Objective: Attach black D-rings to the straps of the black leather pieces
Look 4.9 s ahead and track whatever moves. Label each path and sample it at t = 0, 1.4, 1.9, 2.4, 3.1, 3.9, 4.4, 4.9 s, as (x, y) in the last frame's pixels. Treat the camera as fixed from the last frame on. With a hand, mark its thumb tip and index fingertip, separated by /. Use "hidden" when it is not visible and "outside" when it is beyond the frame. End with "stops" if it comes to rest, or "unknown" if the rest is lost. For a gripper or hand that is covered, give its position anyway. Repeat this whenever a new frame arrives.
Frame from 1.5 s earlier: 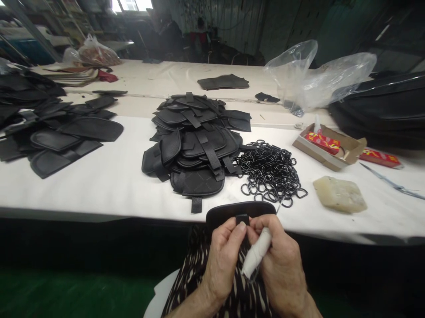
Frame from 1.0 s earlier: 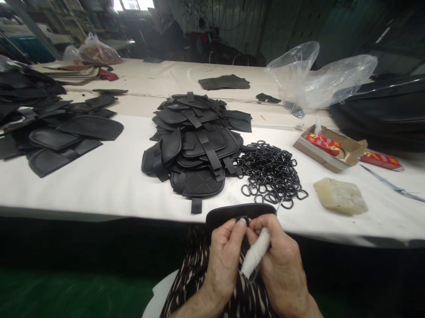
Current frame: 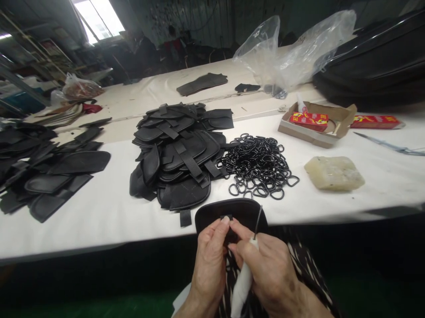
awl with white wrapped handle: (244, 281) hidden hidden hidden outside (412, 231) (315, 221) (299, 223)
black leather piece with strap: (230, 213) (233, 218) (233, 210) (232, 202) (239, 194) (244, 197) (240, 195) (239, 195)
left hand: (229, 219)/(235, 228) (227, 228)/(230, 243) unknown

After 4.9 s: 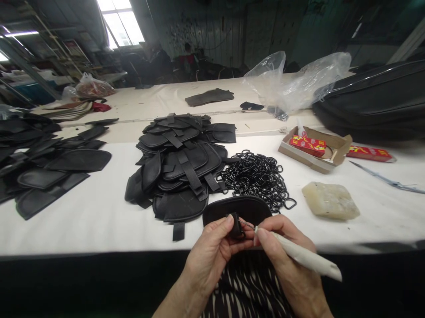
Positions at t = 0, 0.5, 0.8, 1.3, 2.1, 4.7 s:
awl with white wrapped handle: (297, 253) (310, 280) (277, 281) (255, 266) (270, 275) hidden
left hand: (235, 216)/(246, 224) (231, 215)/(244, 225) (233, 218)/(242, 226) (233, 221)/(244, 226) (234, 216)/(240, 225) (184, 179)/(193, 182)
right hand: (259, 231)/(260, 242) (276, 254)/(277, 264) (256, 251)/(245, 246) (242, 246)/(236, 247) (250, 257)/(244, 249) unknown

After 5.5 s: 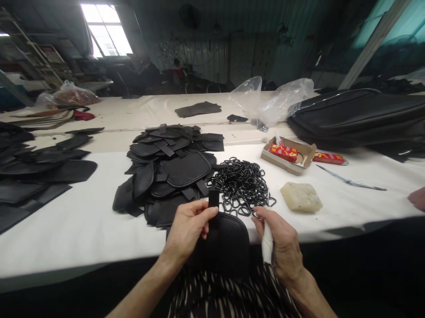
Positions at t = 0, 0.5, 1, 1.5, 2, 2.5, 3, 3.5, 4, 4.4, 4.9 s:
awl with white wrapped handle: (267, 240) (249, 235) (254, 229) (234, 227) (233, 231) (228, 230) (229, 237) (234, 224) (239, 234) (219, 296) (230, 273)
black leather piece with strap: (221, 243) (222, 242) (224, 245) (216, 245) (214, 247) (209, 247) (209, 247) (217, 251) (200, 237) (205, 236) (203, 233)
black D-ring: (254, 214) (244, 212) (245, 208) (226, 204) (221, 207) (217, 208) (219, 213) (220, 212) (217, 230) (214, 247) hidden
left hand: (219, 207)/(213, 219) (223, 212)/(223, 223) (221, 213)/(225, 217) (220, 213)/(223, 221) (219, 214)/(224, 214) (218, 213)/(222, 215) (216, 214)/(222, 207) (217, 216)/(221, 211) (208, 220)/(223, 243) (219, 229)/(224, 236) (216, 233)/(226, 245)
right hand: (258, 221)/(254, 211) (246, 219)/(242, 222) (252, 212)/(245, 215) (234, 209)/(227, 210) (233, 218)/(226, 222) (226, 217)/(221, 221) (230, 223)/(221, 225) (223, 213)/(232, 217) (225, 218)/(234, 223) (220, 274)/(213, 286) (224, 248)/(224, 250)

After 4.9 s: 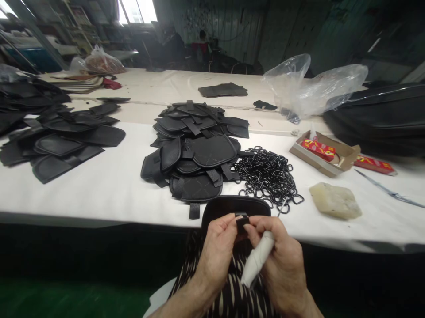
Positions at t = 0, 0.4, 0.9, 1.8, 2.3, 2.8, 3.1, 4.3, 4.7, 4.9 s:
awl with white wrapped handle: (258, 256) (256, 251) (257, 250) (256, 257) (250, 274) (248, 275) (249, 276) (271, 274) (263, 271) (260, 273)
left hand: (244, 216)/(253, 229) (234, 222)/(239, 225) (244, 224)/(245, 244) (242, 220)/(246, 237) (239, 218)/(240, 231) (238, 217)/(242, 224) (240, 216)/(242, 225) (239, 216)/(240, 220) (241, 215)/(237, 224) (242, 214)/(236, 225)
right hand: (251, 232)/(252, 234) (249, 229)/(250, 234) (248, 230)/(251, 235) (252, 234)/(253, 240) (245, 246)/(245, 256) (247, 247)/(245, 258) (248, 249)/(245, 261) (256, 247)/(250, 237) (248, 246)/(244, 238) (245, 245)/(242, 238)

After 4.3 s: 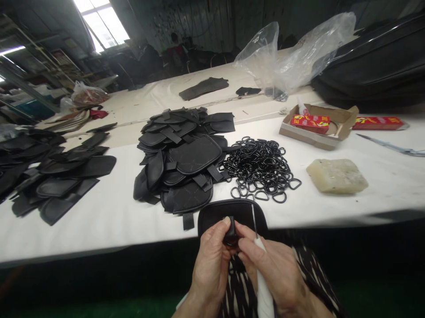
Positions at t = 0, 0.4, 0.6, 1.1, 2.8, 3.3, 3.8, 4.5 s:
awl with white wrapped handle: (263, 281) (256, 277) (254, 279) (252, 281) outside outside outside (305, 230)
left hand: (230, 219)/(232, 223) (231, 218)/(230, 228) (232, 217)/(228, 229) (230, 217)/(228, 234) unknown
right hand: (246, 252)/(238, 242) (239, 251)/(234, 244) (237, 251)/(233, 244) (235, 253)/(233, 244) (402, 195)/(386, 216) (380, 173)/(375, 193) (393, 184)/(381, 200) (268, 210)/(269, 226)

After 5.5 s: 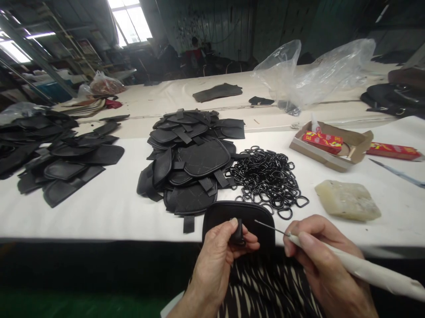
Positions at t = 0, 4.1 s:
awl with white wrapped handle: (355, 266) (315, 294)
left hand: (238, 220)/(246, 232) (185, 185)/(192, 180)
right hand: (301, 235)/(300, 252) (291, 271)/(289, 258)

